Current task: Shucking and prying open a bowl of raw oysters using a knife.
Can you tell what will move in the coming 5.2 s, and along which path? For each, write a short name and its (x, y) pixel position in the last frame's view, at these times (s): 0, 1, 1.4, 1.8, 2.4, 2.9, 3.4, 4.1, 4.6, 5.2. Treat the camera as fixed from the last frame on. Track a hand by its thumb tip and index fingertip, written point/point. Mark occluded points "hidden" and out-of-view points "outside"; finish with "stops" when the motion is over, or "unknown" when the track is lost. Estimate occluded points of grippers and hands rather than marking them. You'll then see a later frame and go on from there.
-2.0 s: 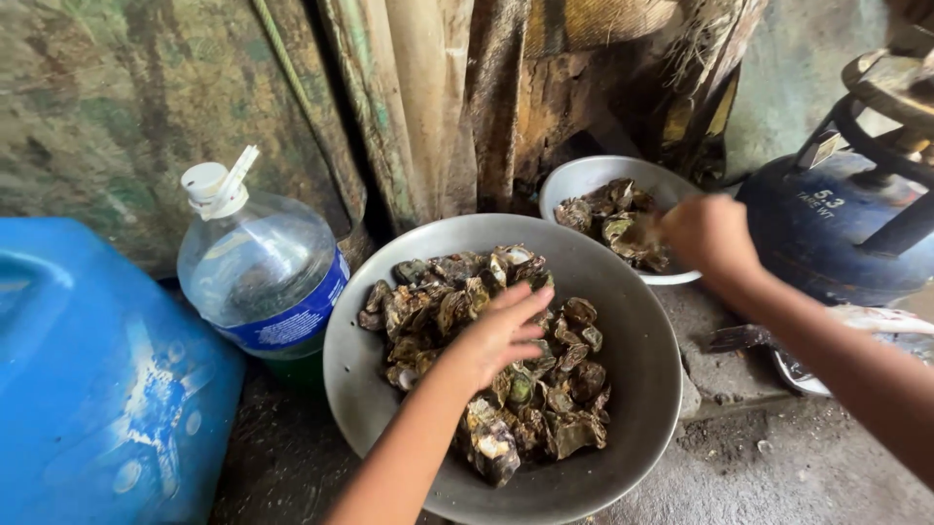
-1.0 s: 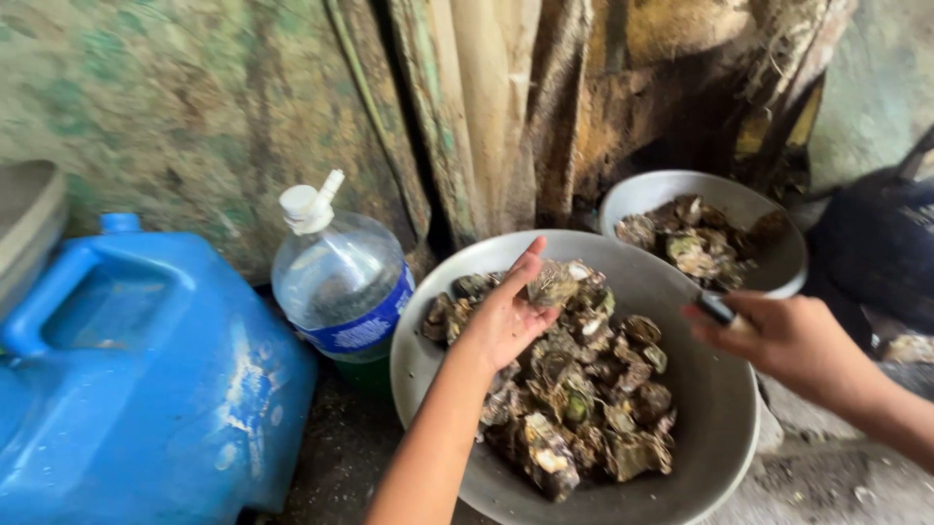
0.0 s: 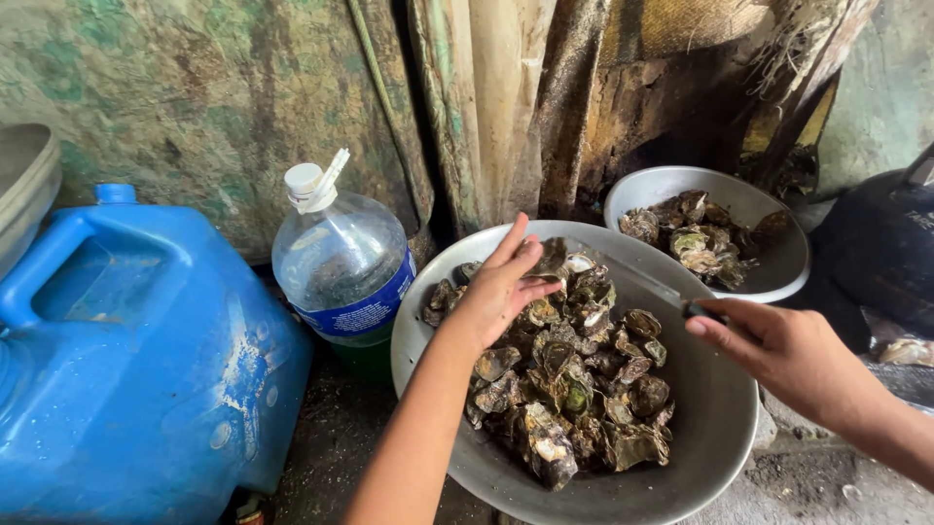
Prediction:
knife with black handle: (677, 300) (603, 315) (605, 315) (592, 327) (593, 334) (595, 318) (592, 320) (582, 326) (586, 316) (592, 328)
rough gray-brown oyster: (546, 260) (514, 266) (507, 266) (511, 276) (512, 279) (514, 261) (517, 256) (518, 260) (515, 263) (524, 264)
left hand: (533, 244)/(522, 213) (500, 231)/(528, 220) (492, 230)/(518, 220) (503, 233)/(528, 224) (510, 238)/(535, 231) (496, 229)/(515, 215) (510, 227)/(511, 209) (510, 235)/(504, 212) (510, 228)/(513, 206) (519, 235)/(519, 216)
right hand: (692, 330)/(702, 310) (667, 378)/(631, 325) (669, 382)/(635, 326) (670, 398)/(638, 350) (657, 392)/(629, 355) (658, 395)/(626, 336) (651, 394)/(624, 338) (648, 398)/(627, 351) (651, 379)/(611, 326) (663, 403)/(628, 345)

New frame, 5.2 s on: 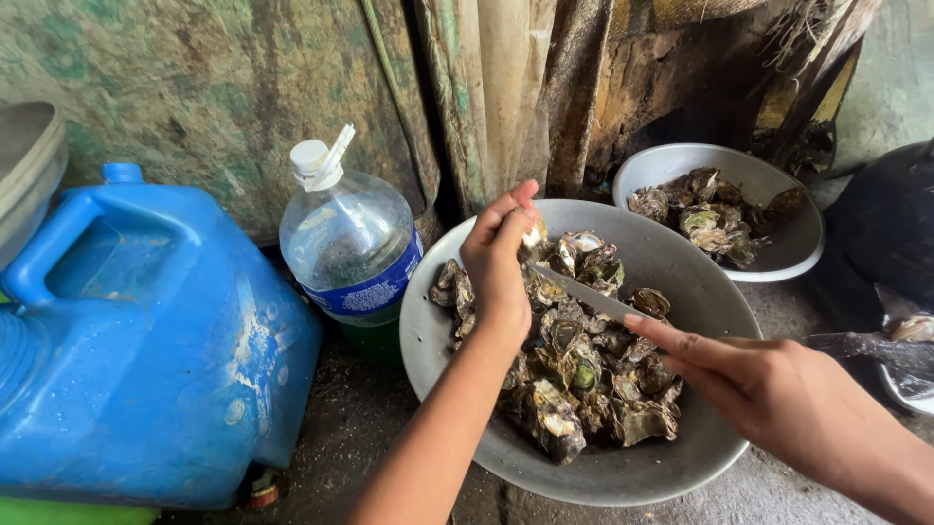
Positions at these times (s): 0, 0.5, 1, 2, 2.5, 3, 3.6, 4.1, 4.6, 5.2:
knife with black handle: (603, 303) (613, 301) (589, 312) (622, 280) (604, 318) (599, 320) (582, 325) (582, 327) (576, 329) (607, 329)
rough gray-brown oyster: (533, 239) (538, 241) (532, 238) (554, 242) (518, 255) (514, 256) (510, 259) (510, 260) (508, 258) (507, 252)
left hand: (528, 210)/(528, 191) (538, 212)/(538, 188) (527, 215)/(526, 194) (519, 227)/(536, 205) (486, 212)/(498, 228) (475, 212)/(489, 235) (458, 221)/(477, 238) (462, 222)/(480, 237) (456, 221)/(476, 236) (469, 211)/(489, 213)
right hand: (674, 378)/(639, 320) (687, 384)/(643, 323) (659, 383)/(635, 338) (691, 346)/(669, 301) (680, 384)/(654, 343) (675, 391)/(652, 346) (652, 393)/(622, 351) (668, 407)/(643, 361) (649, 399)/(613, 348) (689, 361)/(657, 350)

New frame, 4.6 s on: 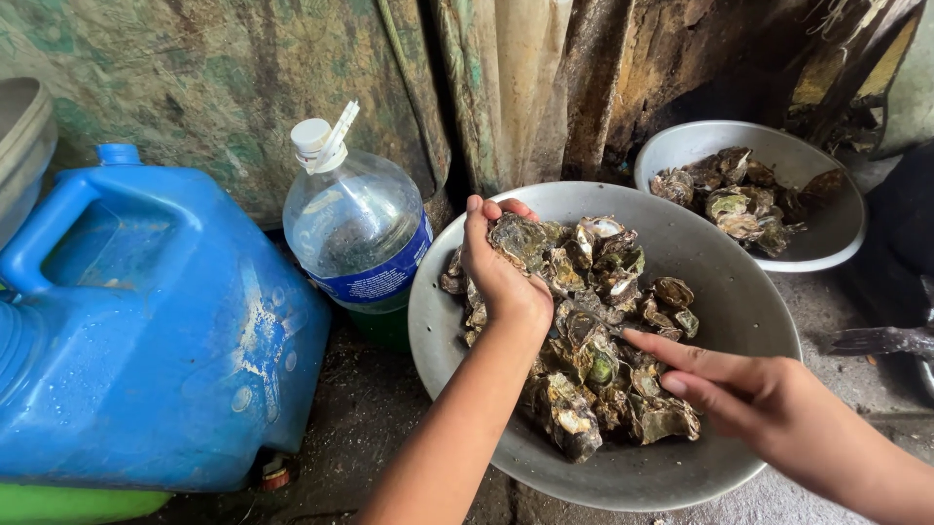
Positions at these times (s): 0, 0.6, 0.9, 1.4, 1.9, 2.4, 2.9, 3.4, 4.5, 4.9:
knife with black handle: (595, 319) (628, 319) (627, 323) (621, 321) (617, 332) (623, 313) (685, 284) (665, 279) (660, 286) (648, 298)
rough gray-brown oyster: (524, 242) (523, 236) (526, 237) (541, 250) (538, 251) (532, 231) (537, 211) (538, 221) (539, 234) (541, 237)
left hand: (469, 203)/(490, 218) (482, 192)/(504, 194) (486, 180)/(508, 203) (497, 182)/(518, 210) (490, 198)/(515, 217) (489, 182)/(511, 200) (520, 166)/(547, 161) (528, 177)/(573, 172) (532, 171)/(583, 190) (542, 184)/(579, 204)
right hand: (674, 395)/(635, 340) (718, 356)/(681, 342) (721, 363)/(683, 343) (708, 368)/(667, 321) (692, 405)/(649, 350) (679, 378)/(659, 336) (759, 345)/(730, 302) (747, 357)/(713, 297) (757, 364)/(713, 301) (749, 378)/(708, 320)

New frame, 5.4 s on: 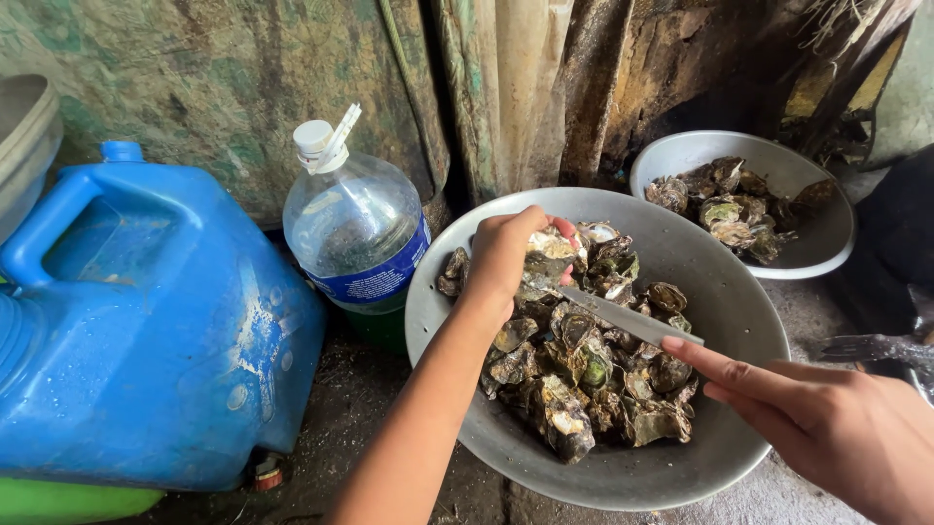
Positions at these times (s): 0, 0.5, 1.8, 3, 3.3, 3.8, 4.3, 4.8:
knife with black handle: (638, 324) (627, 318) (643, 283) (635, 311) (621, 321) (606, 335) (602, 334) (596, 335)
rough gray-brown oyster: (546, 260) (540, 261) (544, 230) (533, 233) (528, 246) (528, 257) stops
left hand: (543, 216)/(569, 233) (535, 217)/(559, 230) (515, 190)/(543, 196) (496, 201)/(519, 190) (499, 197)/(529, 189) (481, 211)/(510, 220) (485, 214)/(514, 226) (489, 215)/(518, 227)
right hand: (719, 401)/(682, 341) (710, 395)/(670, 349) (721, 358)/(703, 309) (705, 392)/(674, 329) (707, 408)/(676, 344) (697, 425)/(662, 365) (681, 428)/(643, 364) (676, 424)/(642, 362)

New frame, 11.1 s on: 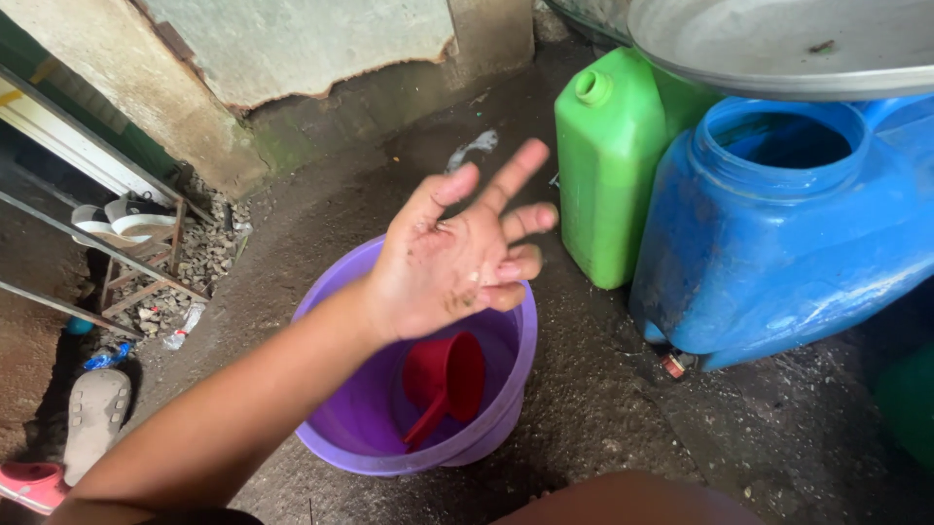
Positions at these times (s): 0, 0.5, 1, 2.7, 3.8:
left hand: (468, 179)/(545, 155) (461, 344)/(460, 341) (467, 376)/(479, 364) outside unknown

